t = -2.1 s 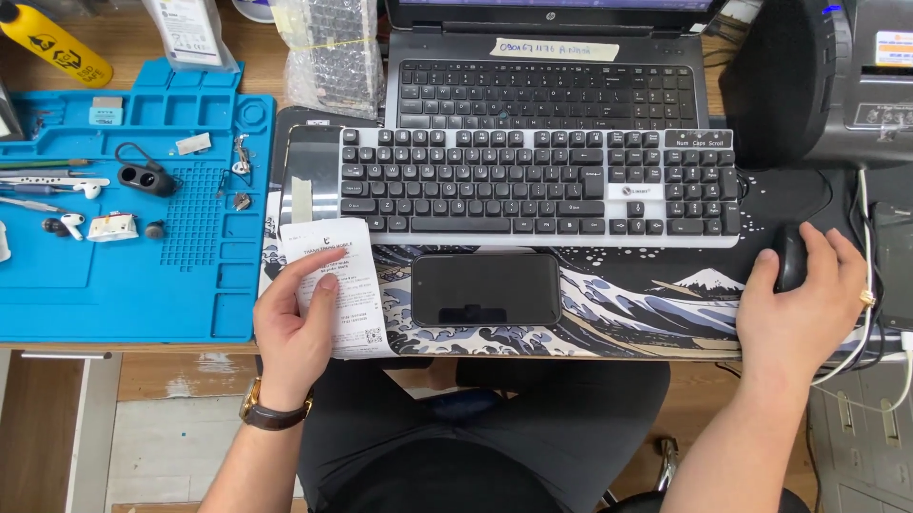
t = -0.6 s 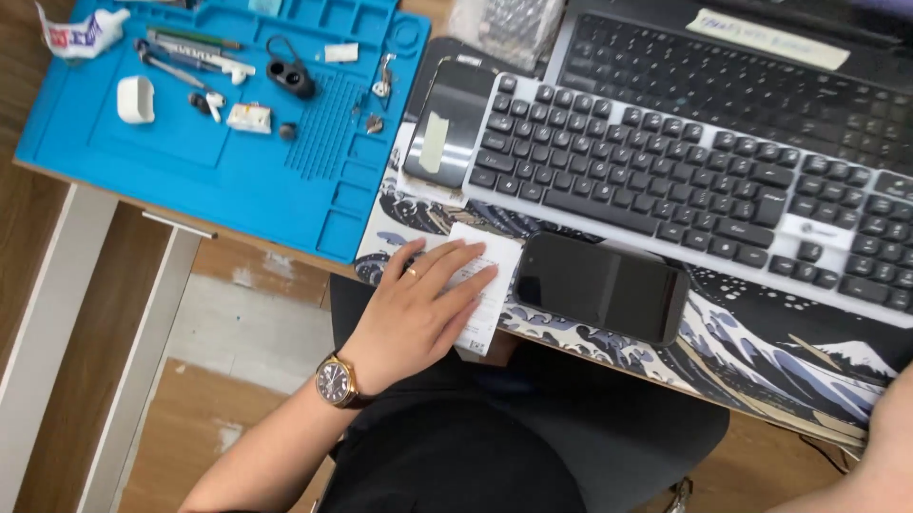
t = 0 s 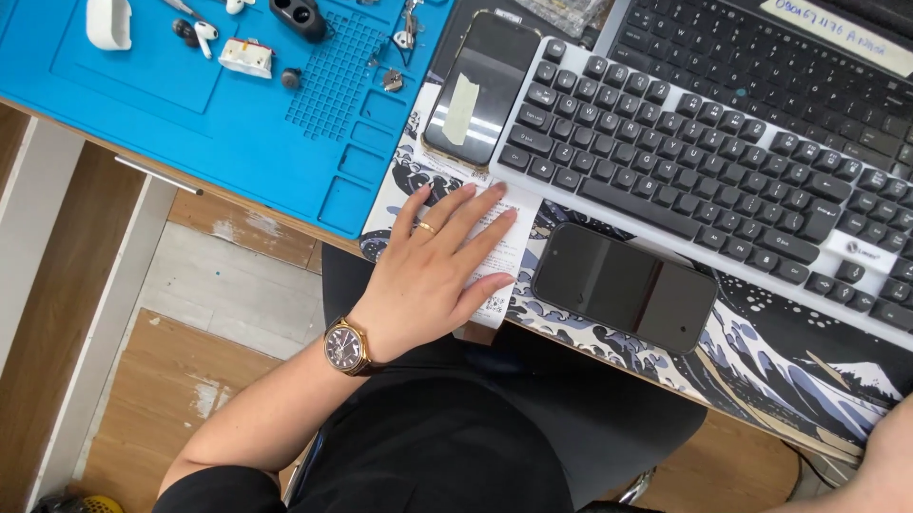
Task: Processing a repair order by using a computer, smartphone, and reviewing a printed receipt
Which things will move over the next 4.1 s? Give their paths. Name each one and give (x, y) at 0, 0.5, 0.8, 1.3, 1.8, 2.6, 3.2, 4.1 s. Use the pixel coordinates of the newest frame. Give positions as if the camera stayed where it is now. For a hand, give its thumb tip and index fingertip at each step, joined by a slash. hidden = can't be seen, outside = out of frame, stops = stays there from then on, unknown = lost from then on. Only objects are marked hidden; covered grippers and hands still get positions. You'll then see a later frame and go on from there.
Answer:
left hand: (510, 276)/(511, 217) (495, 280)/(509, 218) (498, 264)/(503, 208) (481, 245)/(482, 197) (475, 240)/(474, 196) (467, 232)/(467, 200) (468, 222)/(473, 196) (478, 221)/(481, 193)

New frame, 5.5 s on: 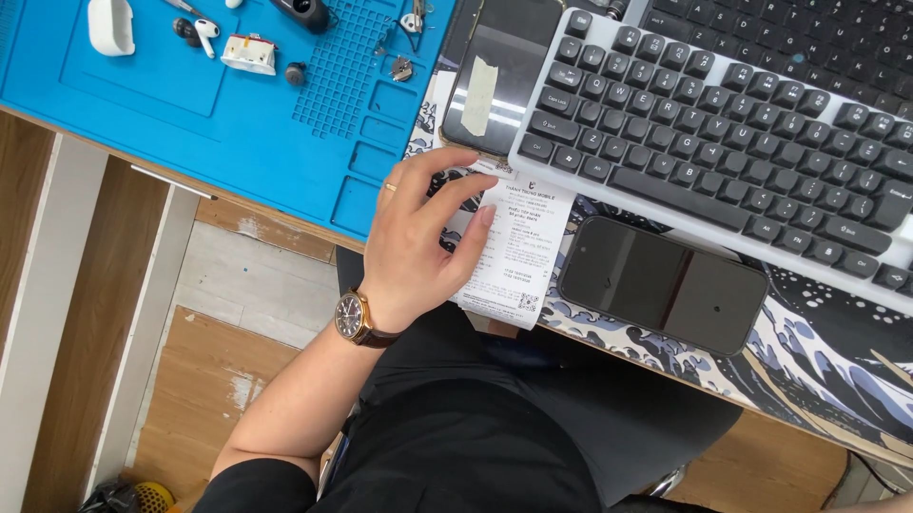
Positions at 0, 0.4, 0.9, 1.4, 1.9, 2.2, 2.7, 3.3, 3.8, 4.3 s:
left hand: (486, 206)/(496, 183) (489, 208)/(493, 186) (484, 200)/(476, 158) stops

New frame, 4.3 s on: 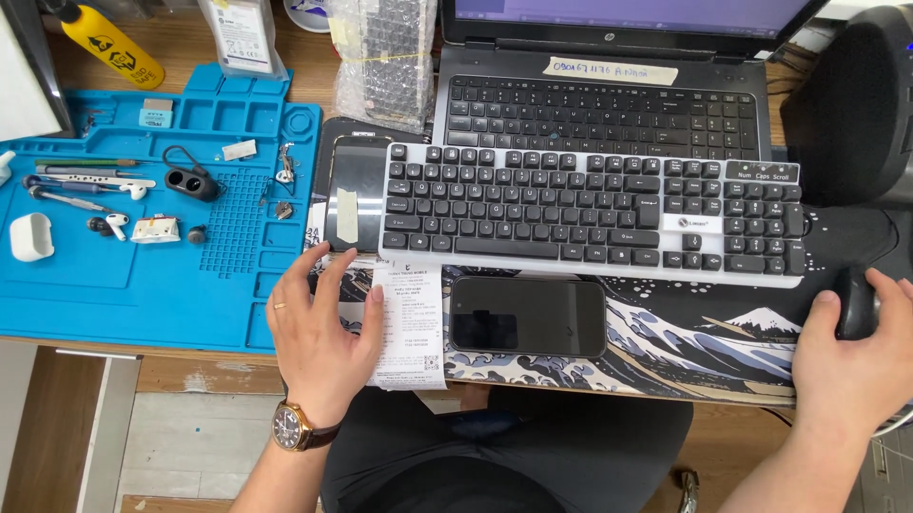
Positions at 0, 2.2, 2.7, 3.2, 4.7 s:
black computer mouse: (854, 304) hidden hidden (850, 314) (835, 313)
left hand: (374, 289)/(352, 256) (349, 336)/(378, 309) (350, 338)/(367, 339) (341, 334)/(368, 327) (336, 339)/(365, 324)

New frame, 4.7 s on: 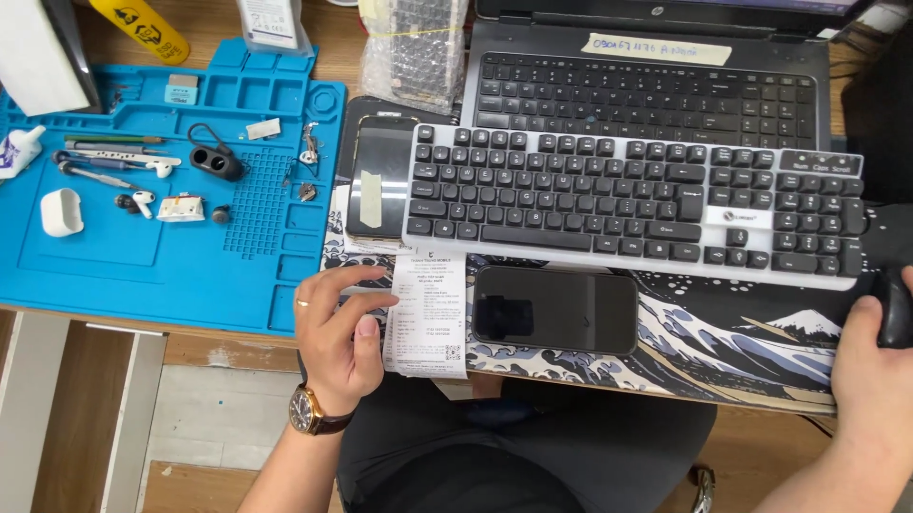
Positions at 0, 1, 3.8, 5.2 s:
left hand: (364, 318)/(392, 305) (377, 317)/(402, 302) (395, 326)/(410, 304) (411, 322)/(421, 301)

